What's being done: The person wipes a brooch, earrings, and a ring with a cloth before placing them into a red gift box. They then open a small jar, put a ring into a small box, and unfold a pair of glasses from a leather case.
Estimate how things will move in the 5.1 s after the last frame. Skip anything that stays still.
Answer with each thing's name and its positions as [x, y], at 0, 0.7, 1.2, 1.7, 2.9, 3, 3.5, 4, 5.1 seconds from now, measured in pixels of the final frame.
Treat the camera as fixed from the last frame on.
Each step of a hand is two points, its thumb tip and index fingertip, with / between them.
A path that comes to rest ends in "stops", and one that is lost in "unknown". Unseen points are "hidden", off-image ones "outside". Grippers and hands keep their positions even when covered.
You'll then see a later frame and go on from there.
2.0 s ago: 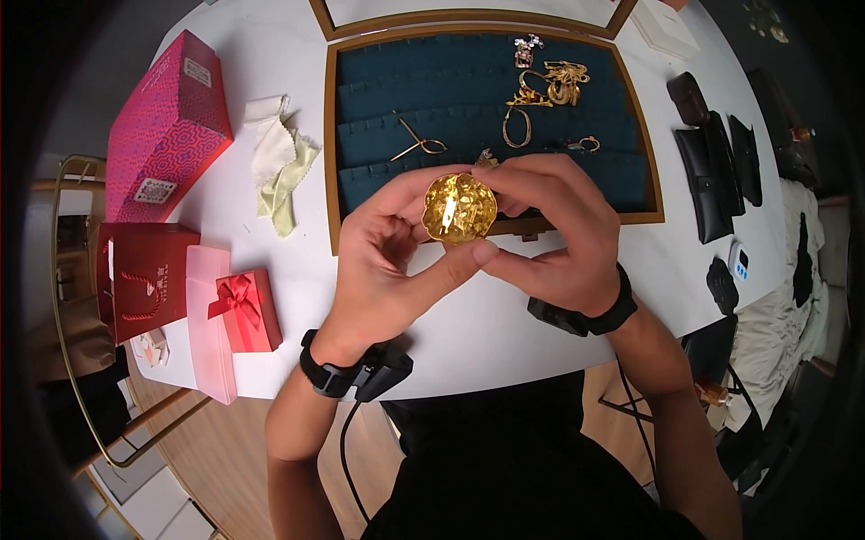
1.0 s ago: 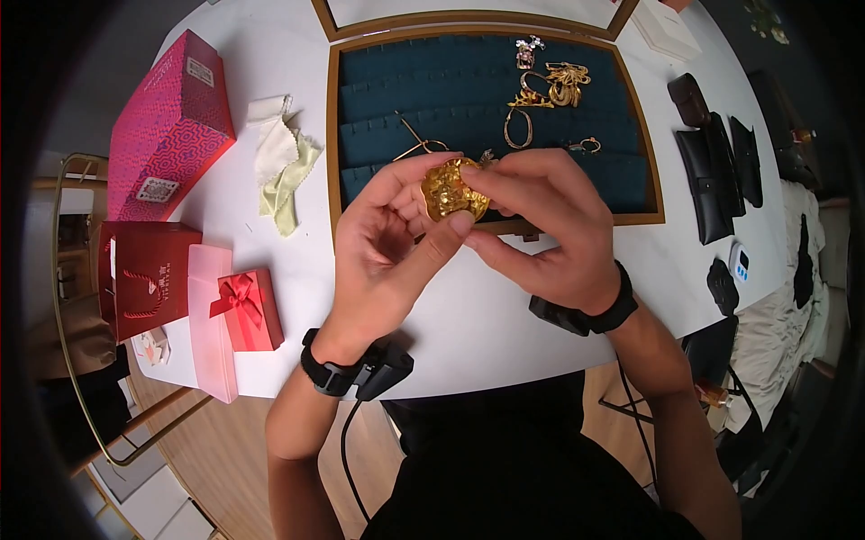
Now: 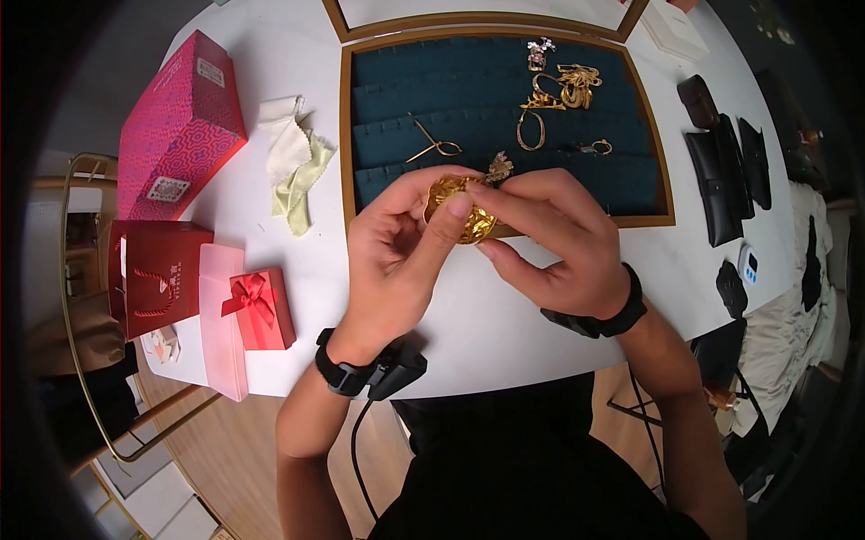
round gold flower brooch: [459, 209] [492, 218] [499, 217] [497, 217] [491, 222] [489, 218] [501, 207] [490, 201] [489, 196]
left hand: [464, 206]/[472, 170] [496, 251]/[483, 183] [491, 242]/[473, 205] [494, 249]/[476, 196] [460, 214]/[467, 177] [453, 211]/[458, 171] [465, 225]/[472, 184] [458, 222]/[466, 171] [460, 224]/[455, 164]
right hand: [488, 245]/[475, 196] [492, 241]/[493, 186] [502, 235]/[499, 194] [502, 235]/[499, 194] [490, 271]/[478, 180] [488, 269]/[477, 176] [489, 259]/[507, 164] [488, 246]/[497, 155] [486, 242]/[505, 164]

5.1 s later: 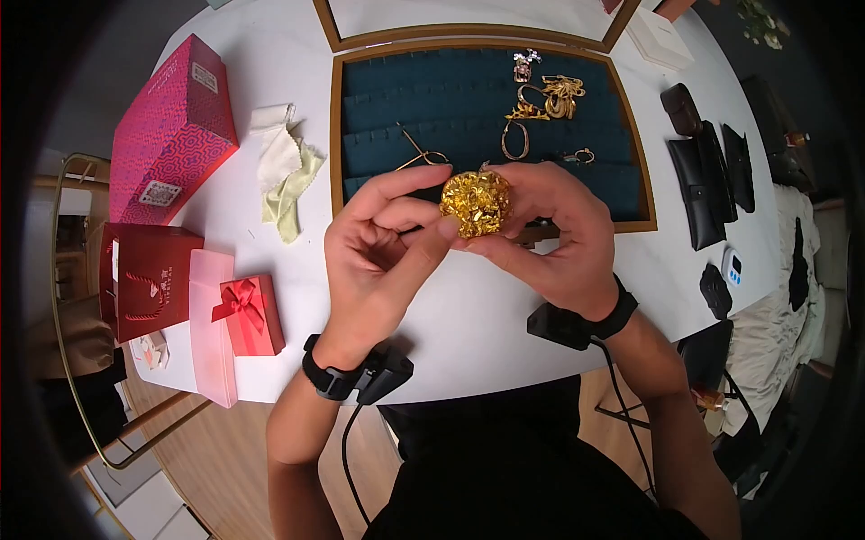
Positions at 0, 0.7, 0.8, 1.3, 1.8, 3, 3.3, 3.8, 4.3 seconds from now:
round gold flower brooch: [474, 204] [456, 194] [459, 198] [477, 212] [483, 217] [485, 217] [484, 213] [464, 258] [461, 273]
left hand: [446, 231]/[441, 173] [454, 228]/[434, 152] [460, 233]/[444, 158] [456, 231]/[465, 179] [480, 255]/[480, 180] [477, 254]/[474, 183] [478, 251]/[471, 179] [457, 221]/[445, 239] [454, 231]/[454, 261]
right hand: [471, 248]/[490, 173] [482, 242]/[476, 204] [483, 240]/[474, 209] [492, 222]/[490, 186] [495, 217]/[486, 192] [495, 217]/[487, 193] [496, 209]/[484, 190] [466, 284]/[445, 207] [474, 294]/[445, 246]

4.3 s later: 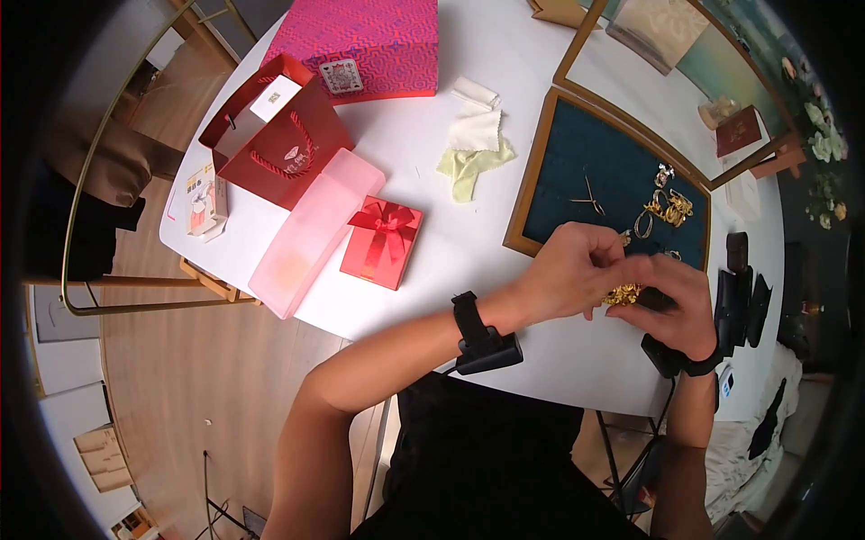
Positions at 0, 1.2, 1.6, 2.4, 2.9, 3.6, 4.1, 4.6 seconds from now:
round gold flower brooch: [623, 292] [600, 162] [626, 170] [792, 119] [773, 91] [790, 104] [807, 116] [789, 108]
white polishing cloth: [474, 117] [474, 117] [477, 102] [741, 77] [744, 54] [756, 111] [752, 74] [744, 61]
left hand: [640, 263]/[617, 282] [498, 135]/[490, 103] [480, 131]/[469, 119] [772, 88]/[771, 71] [754, 73]/[779, 63] [763, 110]/[783, 105] [781, 106]/[776, 74] [774, 88]/[759, 60]
right hand: [617, 310]/[625, 270] [609, 172]/[616, 157] [627, 181]/[636, 169] [803, 122]/[790, 111] [782, 116]/[770, 82] [805, 127]/[790, 95] [796, 132]/[812, 111] [767, 120]/[806, 97]

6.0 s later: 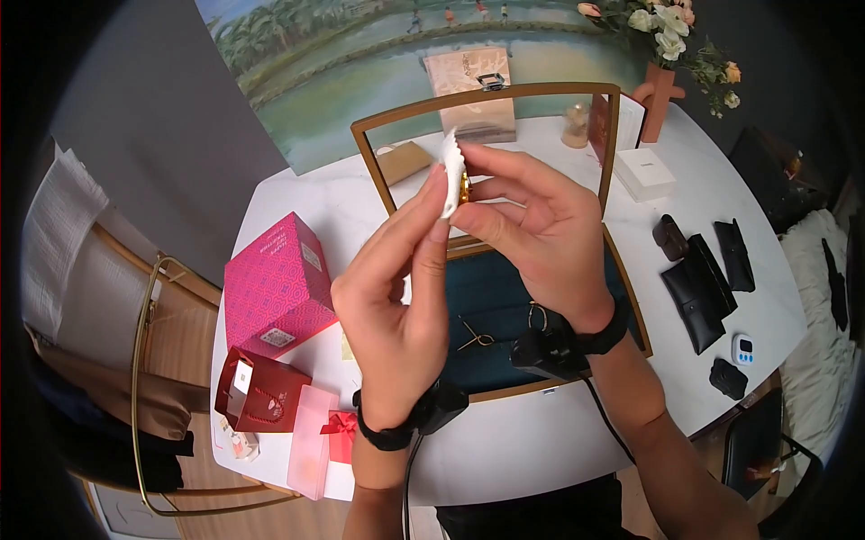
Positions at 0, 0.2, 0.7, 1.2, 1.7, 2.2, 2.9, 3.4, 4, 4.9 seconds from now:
round gold flower brooch: [464, 186] [474, 195] [481, 228] [489, 187] [478, 225] [469, 210] [456, 190] [447, 207] [452, 196] [450, 205]
white polishing cloth: [451, 173] [447, 171] [458, 195] [480, 223] [457, 178] [468, 176] [480, 201] [495, 181] [497, 202] [499, 196]
left hand: [435, 230]/[436, 180] [443, 239]/[453, 188] [440, 242]/[457, 204] [453, 271]/[476, 235] [450, 248]/[461, 197] [460, 249]/[484, 217] [441, 222]/[442, 189] [417, 217]/[438, 190] [431, 215]/[431, 195] [405, 214]/[429, 189]
right hand: [458, 218]/[459, 146] [469, 217]/[453, 151] [507, 178]/[444, 202] [532, 143]/[447, 166] [494, 181]/[441, 188] [492, 196]/[458, 179] [503, 180]/[473, 167] [513, 165]/[493, 167] [494, 169]/[466, 185] [487, 184]/[459, 195]

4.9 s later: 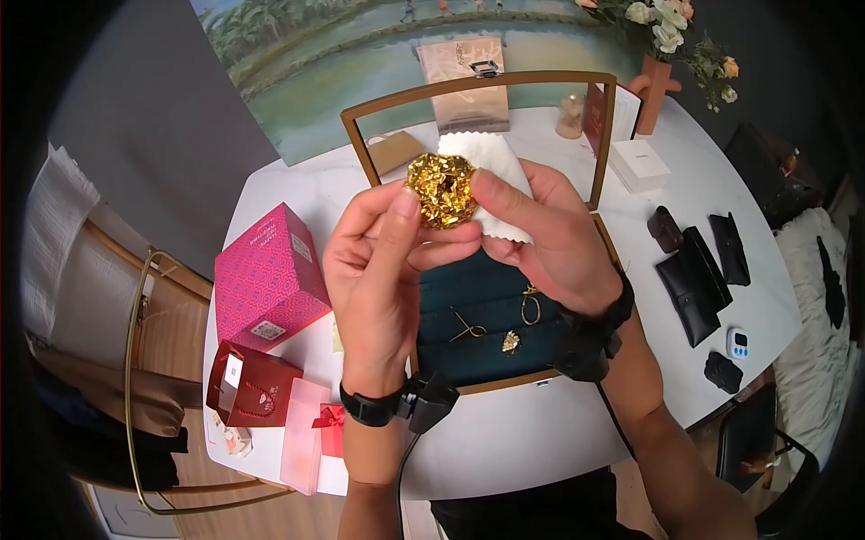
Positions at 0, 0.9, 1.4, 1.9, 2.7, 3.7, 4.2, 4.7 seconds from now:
round gold flower brooch: [441, 190] [417, 198] [441, 209] [426, 207] [421, 190] [443, 216] [440, 209] [431, 217]
white polishing cloth: [492, 181] [455, 196] [484, 235] [478, 237] [495, 185] [482, 242] [484, 231] [471, 241]
left hand: [394, 200]/[419, 175] [424, 212]/[416, 177] [460, 238]/[443, 196] [444, 236]/[420, 190] [400, 208]/[403, 170] [449, 228]/[448, 203] [431, 213]/[432, 190] [432, 231]/[426, 207]
right hand: [479, 168]/[450, 180] [465, 203]/[444, 161] [472, 197]/[467, 174] [461, 205]/[449, 182] [502, 152]/[493, 139] [474, 194]/[458, 197] [477, 188]/[463, 185] [465, 204]/[454, 195]

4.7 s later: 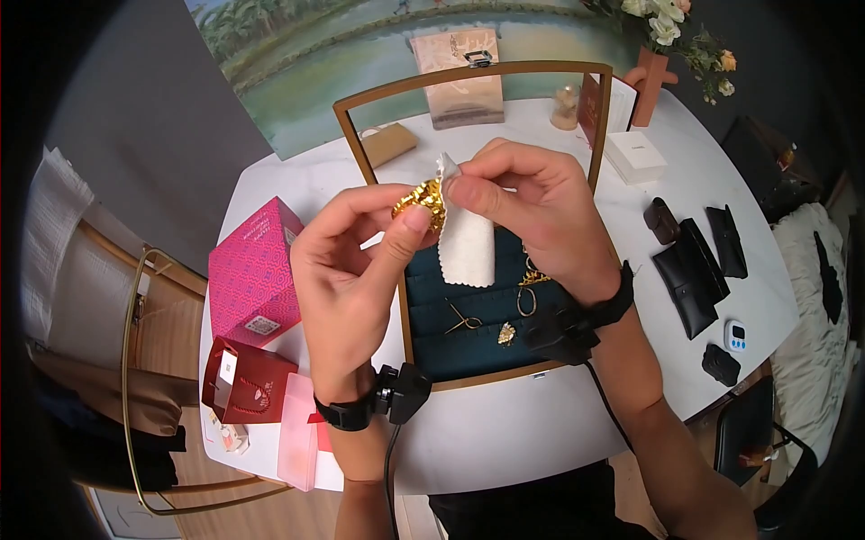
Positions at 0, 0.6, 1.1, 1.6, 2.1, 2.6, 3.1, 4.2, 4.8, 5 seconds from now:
round gold flower brooch: [423, 205] [437, 210] [433, 204] [444, 220] [443, 174] [437, 210] [434, 222] [446, 193] [440, 193] [427, 188]
white polishing cloth: [465, 229] [481, 240] [471, 246] [486, 249] [492, 210] [490, 217] [482, 224] [468, 209] [463, 217] [508, 212]
left hand: [424, 219]/[418, 195] [431, 224]/[421, 198] [443, 230]/[428, 198] [451, 235]/[440, 204] [432, 196]/[431, 176] [449, 223]/[436, 194] [440, 233]/[423, 215] [456, 234]/[430, 171] [424, 212]/[428, 150] [419, 210]/[409, 146]
right hand: [458, 192]/[447, 183] [469, 203]/[465, 195] [459, 205]/[465, 207] [465, 211]/[466, 217] [474, 161]/[452, 165] [471, 208]/[483, 195] [462, 228]/[468, 204] [485, 234]/[486, 209] [484, 240]/[474, 218] [502, 209]/[492, 180]

